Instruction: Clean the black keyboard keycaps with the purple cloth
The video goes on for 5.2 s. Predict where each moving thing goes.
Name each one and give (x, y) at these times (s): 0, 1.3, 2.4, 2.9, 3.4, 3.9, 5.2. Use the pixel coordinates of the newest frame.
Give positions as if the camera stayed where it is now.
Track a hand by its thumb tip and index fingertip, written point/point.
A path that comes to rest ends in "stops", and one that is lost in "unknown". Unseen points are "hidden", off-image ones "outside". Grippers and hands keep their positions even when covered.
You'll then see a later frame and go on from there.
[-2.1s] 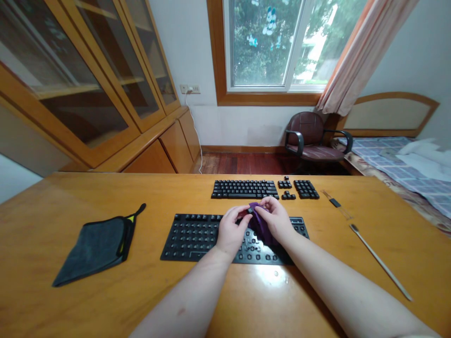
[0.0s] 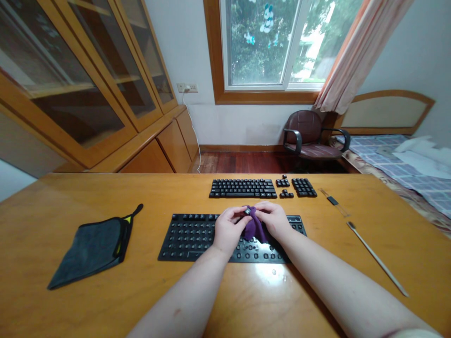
purple cloth: (255, 227) (252, 225) (253, 226) (255, 230) (255, 230) (255, 230) (298, 230)
black keycap: (247, 211) (247, 210) (247, 210) (251, 214) (248, 214) (250, 214) (268, 215)
right hand: (253, 212)/(252, 211) (251, 214)/(247, 207) (252, 212)/(251, 211) (248, 218)/(253, 211) (250, 212)/(255, 212) (254, 208)/(261, 212) (271, 215)/(271, 213)

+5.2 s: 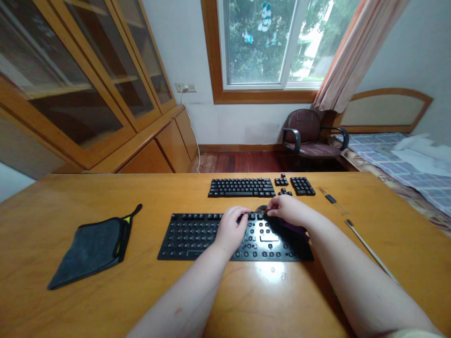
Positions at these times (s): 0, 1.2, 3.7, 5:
purple cloth: (296, 228) hidden hidden (263, 220)
black keycap: (283, 175) (283, 175) hidden (248, 211)

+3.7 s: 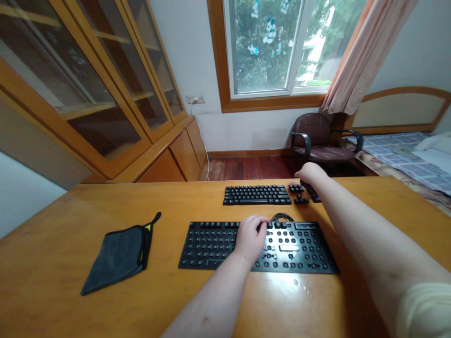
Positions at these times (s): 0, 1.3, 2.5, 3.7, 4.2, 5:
purple cloth: hidden (282, 228) (272, 225) (269, 231) stops
left hand: (264, 224)/(270, 224) (265, 225)/(265, 215) (263, 222)/(262, 212) (260, 219)/(260, 209) (259, 219)/(260, 210) (261, 221)/(262, 213)

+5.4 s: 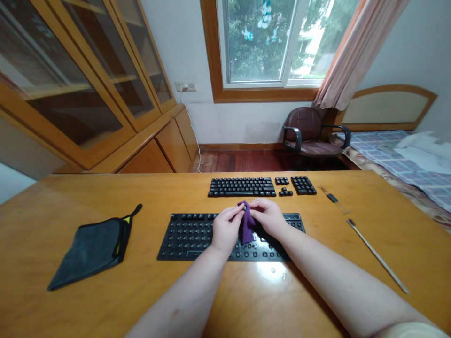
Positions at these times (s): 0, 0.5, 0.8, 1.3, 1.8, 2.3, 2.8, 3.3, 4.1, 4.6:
purple cloth: (247, 223) (249, 221) (248, 221) (247, 221) (247, 223) (246, 223) (249, 219) (247, 223) (249, 214) (259, 213)
right hand: (248, 212)/(247, 210) (250, 209)/(248, 209) (250, 208)/(248, 206) (250, 208)/(247, 206) (248, 212)/(247, 211) (249, 211)/(247, 209) (250, 209)/(250, 207) (247, 212)/(249, 210) (256, 204)/(258, 203) (245, 217)/(243, 208)

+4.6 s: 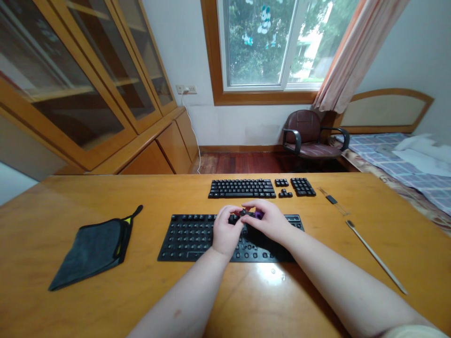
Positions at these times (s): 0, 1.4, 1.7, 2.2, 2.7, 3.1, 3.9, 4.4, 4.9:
purple cloth: (259, 214) hidden hidden hidden hidden (318, 222) hidden hidden (274, 240)
black keyboard base: (234, 238) (234, 238) (234, 238) (234, 238) (234, 238) (234, 238) (243, 238) (286, 229) (289, 229)
black keycap: (242, 213) (271, 217) (271, 217) (270, 217) (320, 210) stops
left hand: (243, 217)/(242, 212) (246, 215)/(245, 212) (246, 215)/(245, 212) (247, 216)/(246, 213) (246, 215)/(246, 212) (247, 216)/(247, 213) (264, 237)/(267, 229) (240, 258)/(246, 231) (209, 192)/(209, 186)
right hand: (246, 218)/(243, 209) (276, 219)/(271, 216) (275, 220)/(271, 216) (274, 221)/(270, 216) (277, 216)/(272, 209) (286, 203)/(285, 199) (264, 219)/(261, 218) (301, 213)/(296, 211) (262, 260)/(255, 258)

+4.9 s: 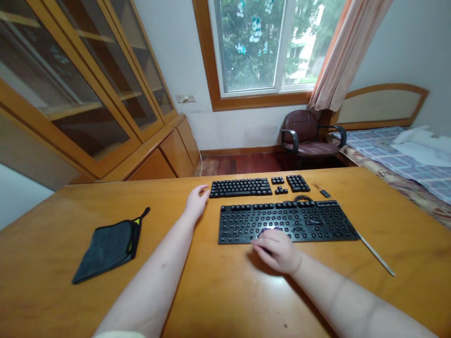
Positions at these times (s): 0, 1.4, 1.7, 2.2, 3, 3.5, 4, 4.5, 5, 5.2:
purple cloth: (268, 231) (264, 235) (264, 236) (261, 236) (259, 205) (242, 211) (237, 213) stops
black keycap: (214, 182) (214, 181) (214, 181) (191, 177) (214, 193) (232, 206) (232, 202) stops
left hand: (209, 192)/(209, 187) (212, 182)/(215, 180) (212, 182)/(214, 181) (192, 180)/(193, 177) (237, 213)/(244, 208) (233, 208)/(235, 205) (232, 205)/(234, 199) stops
right hand: (259, 249)/(252, 248) (262, 244)/(256, 244) (261, 245)/(256, 244) (259, 239)/(251, 229) (259, 196)/(255, 193) (242, 202)/(242, 201) (238, 206)/(236, 197) (237, 207)/(235, 200) (238, 207)/(236, 205) (239, 206)/(235, 204)

